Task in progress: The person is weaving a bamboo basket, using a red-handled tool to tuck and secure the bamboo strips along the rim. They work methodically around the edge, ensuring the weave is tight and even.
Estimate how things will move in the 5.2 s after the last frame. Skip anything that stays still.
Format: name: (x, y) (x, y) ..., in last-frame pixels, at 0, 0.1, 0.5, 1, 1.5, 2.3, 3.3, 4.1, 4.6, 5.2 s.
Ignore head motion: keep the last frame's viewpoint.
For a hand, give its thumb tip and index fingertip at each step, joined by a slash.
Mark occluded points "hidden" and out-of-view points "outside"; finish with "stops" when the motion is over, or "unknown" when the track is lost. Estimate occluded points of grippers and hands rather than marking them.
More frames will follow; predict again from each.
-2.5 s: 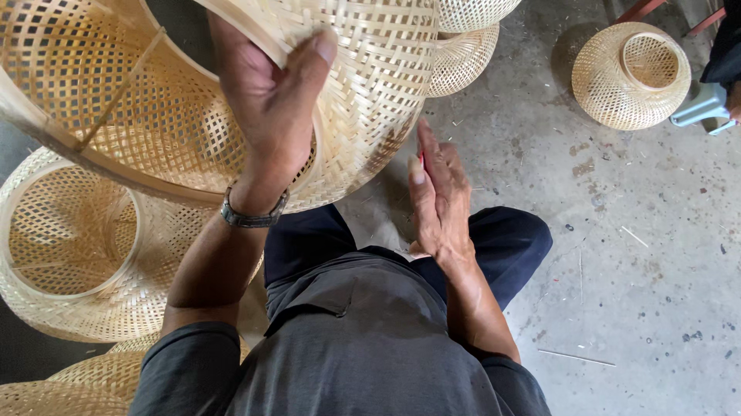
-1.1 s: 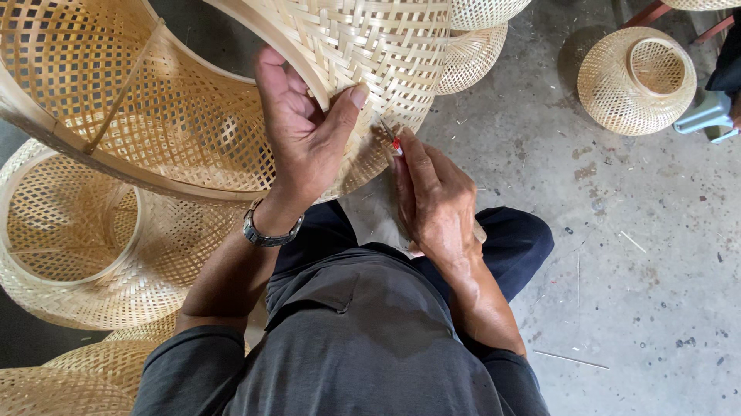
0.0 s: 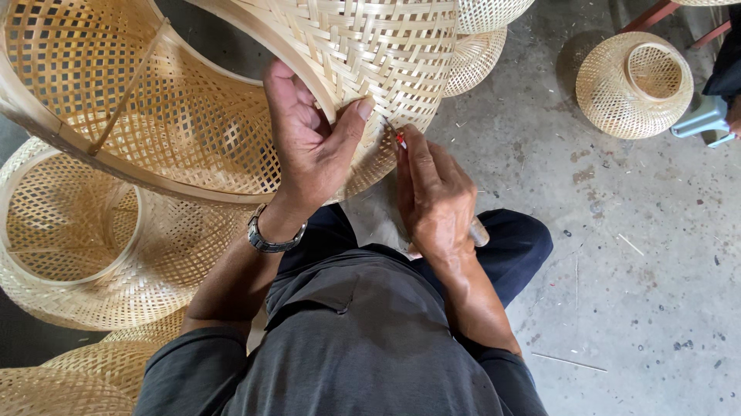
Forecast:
left hand: (366, 102)/(315, 60) (367, 102)/(316, 60) (369, 104)/(321, 63) (350, 103)/(324, 72) (362, 108)/(336, 84) (370, 107)/(341, 77) (374, 114)/(346, 84) (375, 121)/(349, 90) (376, 120)/(350, 93) (370, 116)/(343, 85)

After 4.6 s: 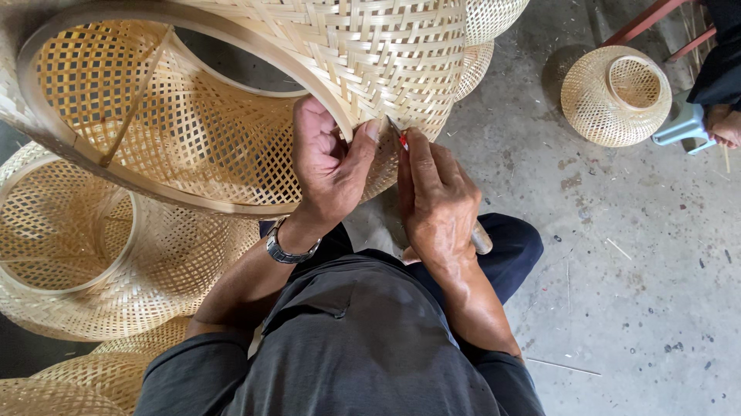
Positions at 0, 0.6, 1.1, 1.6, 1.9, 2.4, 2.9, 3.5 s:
red-handled knife tool: (404, 141) (405, 138) (404, 142) (404, 141) (404, 155) (427, 165) (426, 163) (460, 154)
right hand: (404, 155)/(415, 128) (405, 153)/(414, 125) (404, 156)/(412, 128) (404, 152)/(415, 124) (399, 160)/(411, 136) (393, 145)/(403, 126) (388, 144)/(396, 128) (422, 136)/(445, 114)

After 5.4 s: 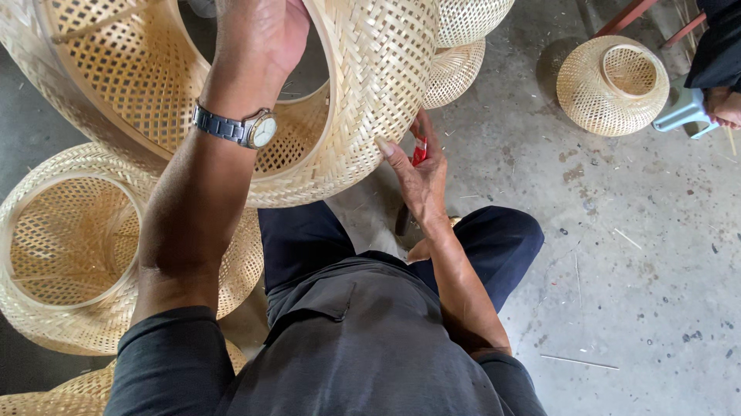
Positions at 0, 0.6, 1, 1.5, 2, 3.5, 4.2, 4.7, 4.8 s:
large woven bamboo basket: (203, 87) (204, 92) (213, 104) (208, 98) (208, 92) (213, 96) stops
red-handled knife tool: (419, 154) (413, 206) (422, 141) (423, 136) (399, 153) (382, 128) (378, 131) (374, 132) (369, 129)
right hand: (382, 147)/(417, 106) (420, 130)/(428, 109) (395, 128)/(421, 86) (417, 134)/(421, 108) (393, 156)/(393, 133) (382, 138)/(385, 112) (368, 145)/(387, 110) (364, 143)/(384, 93) (364, 142)/(374, 94)

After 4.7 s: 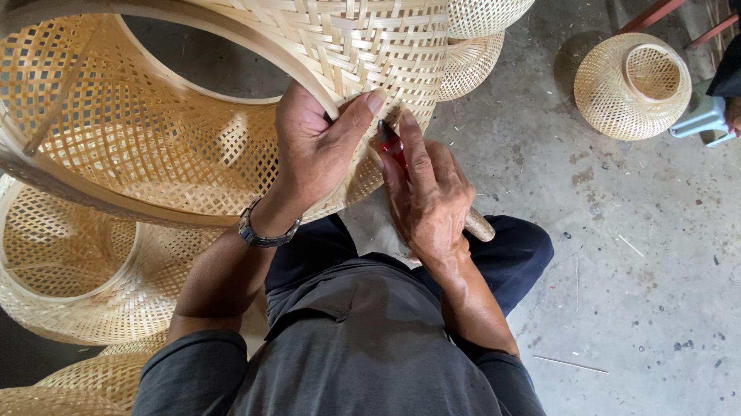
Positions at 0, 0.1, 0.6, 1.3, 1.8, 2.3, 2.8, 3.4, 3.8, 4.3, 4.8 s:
red-handled knife tool: (394, 148) (388, 145) (418, 149) (408, 158) (416, 143) (478, 135) (398, 135) (396, 137) (395, 135) (393, 142) (424, 163)
left hand: (374, 98)/(361, 75) (374, 99)/(362, 76) (378, 101)/(368, 84) (373, 93)/(365, 71) (369, 93)/(359, 68) (354, 84)/(343, 54) (366, 94)/(346, 64) (367, 98)/(351, 73) (367, 98)/(350, 69) (371, 106)/(350, 70) (374, 114)/(356, 73)
right hand: (381, 157)/(408, 110) (381, 156)/(398, 110) (391, 153)/(393, 124) (388, 162)/(420, 109) (394, 155)/(392, 122) (464, 120)/(478, 99) (399, 148)/(402, 135) (398, 151)/(400, 137) (401, 146)/(399, 137) (389, 149)/(396, 137) (385, 151)/(397, 127)

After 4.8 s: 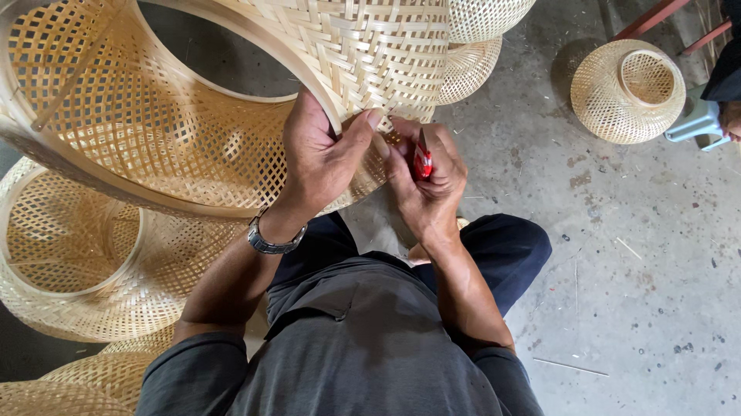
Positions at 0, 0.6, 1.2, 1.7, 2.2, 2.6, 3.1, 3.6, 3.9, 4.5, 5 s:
red-handled knife tool: (423, 162) (419, 161) (446, 148) (409, 157) (397, 146) stops
left hand: (374, 113)/(356, 72) (373, 116)/(354, 70) (359, 99)/(345, 74) (356, 106)/(341, 78) (364, 116)/(345, 78) (363, 114)/(346, 74) (361, 115)/(345, 78) (365, 116)/(351, 85) (364, 116)/(351, 87) (363, 120)/(339, 78) (364, 120)/(344, 84)
right hand: (385, 150)/(396, 126) (377, 144)/(392, 128) (433, 149)/(428, 136) (405, 160)/(413, 141) (399, 158)/(404, 135) stops

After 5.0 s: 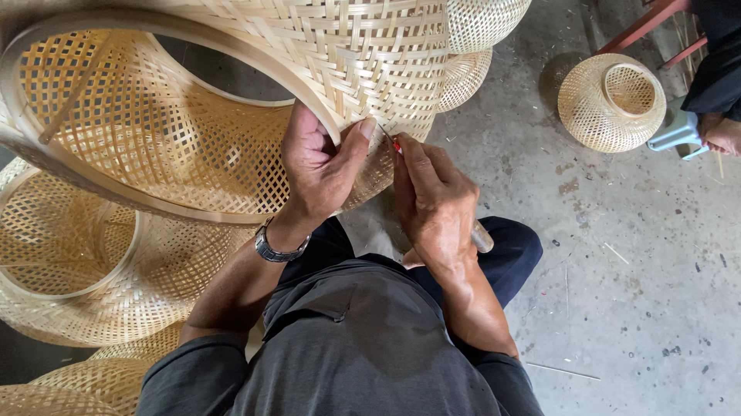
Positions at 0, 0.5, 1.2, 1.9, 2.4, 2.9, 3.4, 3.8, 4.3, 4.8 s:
red-handled knife tool: (397, 147) (397, 149) (401, 171) (407, 174) (410, 178) (400, 202) (413, 183) (416, 177) (412, 186) (441, 156)
left hand: (365, 125)/(346, 89) (361, 125)/(341, 92) (359, 137)/(324, 94) (354, 146)/(316, 101) (355, 144)/(321, 104) (358, 146)/(327, 105) (363, 153)/(329, 106) (364, 155)/(324, 100) (359, 146)/(327, 96) (342, 128)/(332, 87)
right hand: (398, 158)/(402, 135) (398, 158)/(402, 135) (391, 174)/(404, 148) (400, 173)/(398, 153) (396, 178)/(392, 152) (370, 190)/(380, 138) (384, 170)/(385, 148) (389, 167)/(388, 150) (392, 170)/(390, 148) (394, 161)/(451, 96)

